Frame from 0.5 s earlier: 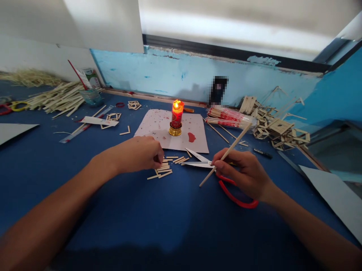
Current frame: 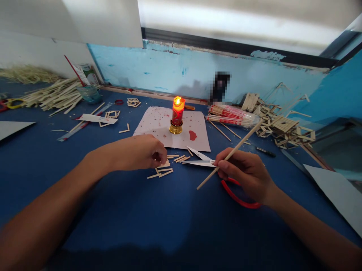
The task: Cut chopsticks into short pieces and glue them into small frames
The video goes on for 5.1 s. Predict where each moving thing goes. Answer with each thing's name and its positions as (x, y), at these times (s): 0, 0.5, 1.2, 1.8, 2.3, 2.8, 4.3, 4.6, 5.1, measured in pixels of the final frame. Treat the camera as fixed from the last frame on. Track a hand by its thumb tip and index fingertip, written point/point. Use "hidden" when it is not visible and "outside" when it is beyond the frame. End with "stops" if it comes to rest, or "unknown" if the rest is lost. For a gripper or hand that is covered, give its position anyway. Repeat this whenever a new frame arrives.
long wooden chopstick: (229, 156) (244, 162) (245, 164) (247, 159) (249, 156) (241, 176) (235, 177) (234, 182) (247, 162)
short chopstick piece: hidden hidden (186, 150) (205, 158) (205, 162) (209, 170) (207, 166) (208, 171) (199, 155)
left hand: (158, 163)/(163, 166) (168, 167)/(165, 173) (188, 154)/(192, 148) (204, 166)/(198, 158) (204, 165)/(194, 162) (207, 175)/(205, 172) (211, 169)/(207, 156) (211, 176)/(206, 172) (202, 156)/(205, 172)
right hand: (218, 162)/(216, 167) (212, 178)/(207, 178) (221, 166)/(219, 164) (223, 156)/(222, 156) (230, 152)/(224, 153) (211, 178)/(210, 168) (211, 172)/(205, 158) (209, 174)/(205, 171) (225, 162)/(228, 157)

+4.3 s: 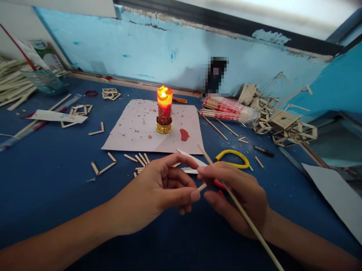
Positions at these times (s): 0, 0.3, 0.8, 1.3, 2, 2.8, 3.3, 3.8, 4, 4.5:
scissors with red and yellow handles: (213, 169) (213, 169) (213, 169) (213, 169) (213, 169) (212, 170) (234, 156) (231, 158) (230, 160) (233, 161)
long wooden chopstick: (240, 207) (238, 211) (257, 185) (227, 163) (230, 158) (185, 49) (198, 15) (250, 88) (285, 98) (282, 114)
short chopstick piece: (201, 188) (202, 193) (191, 170) (197, 185) (196, 183) (152, 120) (146, 115) hidden hidden hidden
left hand: (207, 194)/(201, 170) (207, 203)/(200, 193) (195, 172)/(199, 193) (198, 185)/(206, 212) (199, 186)/(201, 205) (155, 126)/(168, 140) (147, 126)/(160, 134) (170, 139)/(170, 138) (172, 152)/(196, 134) (189, 153)/(209, 134)
right hand: (207, 193)/(199, 177) (203, 195)/(199, 194) (225, 183)/(229, 175) (212, 175)/(212, 173) (213, 173)/(210, 166) (227, 188)/(223, 168) (230, 183)/(226, 160) unknown

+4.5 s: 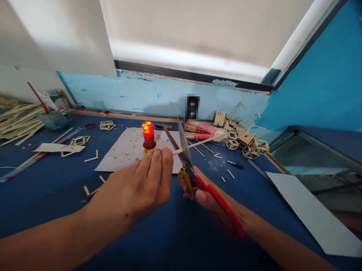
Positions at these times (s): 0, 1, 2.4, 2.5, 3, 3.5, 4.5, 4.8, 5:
scissors with red and yellow handles: (191, 172) (191, 168) (211, 151) stops
long wooden chopstick: (201, 142) (208, 129) (195, 184) (196, 186) (198, 189) (197, 185) (201, 170) (202, 172) (194, 175)
short chopstick piece: hidden hidden (165, 201) (164, 204) (163, 203) (163, 202) (146, 184) (145, 179) (155, 181)
left hand: (150, 166)/(169, 155) (160, 155)/(171, 156) (164, 195)/(163, 199) (163, 197)/(164, 198) (165, 201)/(162, 212) (164, 197)/(169, 198) (155, 184)/(157, 190) (150, 178)/(153, 171) (157, 184)/(155, 195)
right hand: (192, 194)/(186, 188) (183, 194)/(185, 174) (177, 191)/(172, 190) (174, 194)/(172, 194) (173, 198)/(174, 197) (172, 194)/(173, 193) (181, 175)/(179, 178) (182, 175)/(180, 174) (183, 178)/(180, 177)

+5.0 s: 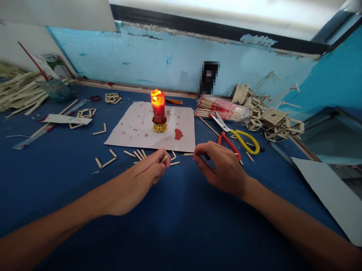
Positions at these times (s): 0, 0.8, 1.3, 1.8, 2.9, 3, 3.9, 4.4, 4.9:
scissors with red and yellow handles: (227, 130) (227, 130) (227, 130) (227, 130) (227, 130) (227, 130) (227, 129) (244, 122) (236, 133)
long wooden chopstick: (210, 154) (203, 165) (207, 163) (207, 165) (193, 161) (182, 154) (190, 154) (186, 156) (167, 148)
short chopstick piece: (166, 158) (173, 162) (157, 156) (152, 152) (148, 143) (148, 142) (167, 154) (155, 159) (126, 166)
left hand: (168, 161)/(165, 172) (177, 162)/(174, 177) (179, 173)/(156, 172) (179, 175)/(152, 169) unknown
right hand: (197, 157)/(193, 155) (194, 174)/(186, 177) (196, 172)/(191, 174) (195, 175)/(191, 177) (192, 167)/(185, 165) (195, 161)/(189, 157) (226, 144)/(240, 140) (234, 128)/(238, 133) unknown

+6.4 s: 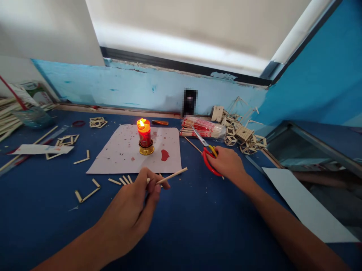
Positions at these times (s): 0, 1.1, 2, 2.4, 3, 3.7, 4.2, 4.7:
scissors with red and yellow handles: (207, 148) (202, 150) (202, 150) (206, 148) (232, 128) (205, 159) (198, 164) (200, 167)
long wooden chopstick: hidden (190, 192) (186, 168) (176, 158) (171, 143) (183, 96) (201, 105) (212, 135)
short chopstick piece: hidden (176, 199) (171, 185) (168, 180) hidden hidden hidden hidden
right hand: (205, 152)/(215, 158) (189, 197)/(186, 199) (209, 158)/(209, 158) (211, 161)/(219, 161) (219, 144)/(218, 145) (211, 182)/(188, 170) (199, 193)/(184, 172) (200, 194)/(186, 170)

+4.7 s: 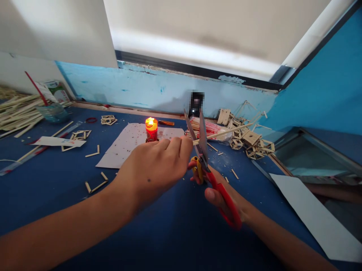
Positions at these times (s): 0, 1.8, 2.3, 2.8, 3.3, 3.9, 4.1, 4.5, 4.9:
scissors with red and yellow handles: (204, 166) (260, 153) outside outside outside (227, 168) (222, 168) stops
long wooden chopstick: (218, 135) (168, 108) (227, 169) (250, 158) (229, 165) (198, 176) (194, 188) (168, 187) (167, 189)
black marker: hidden (182, 164) (207, 163) (228, 162) (246, 160) stops
left hand: (173, 148)/(182, 155) (163, 140)/(177, 154) (234, 202)/(215, 203) (260, 185)/(255, 187) unknown
right hand: (204, 192)/(190, 169) (312, 166)/(215, 178) unknown

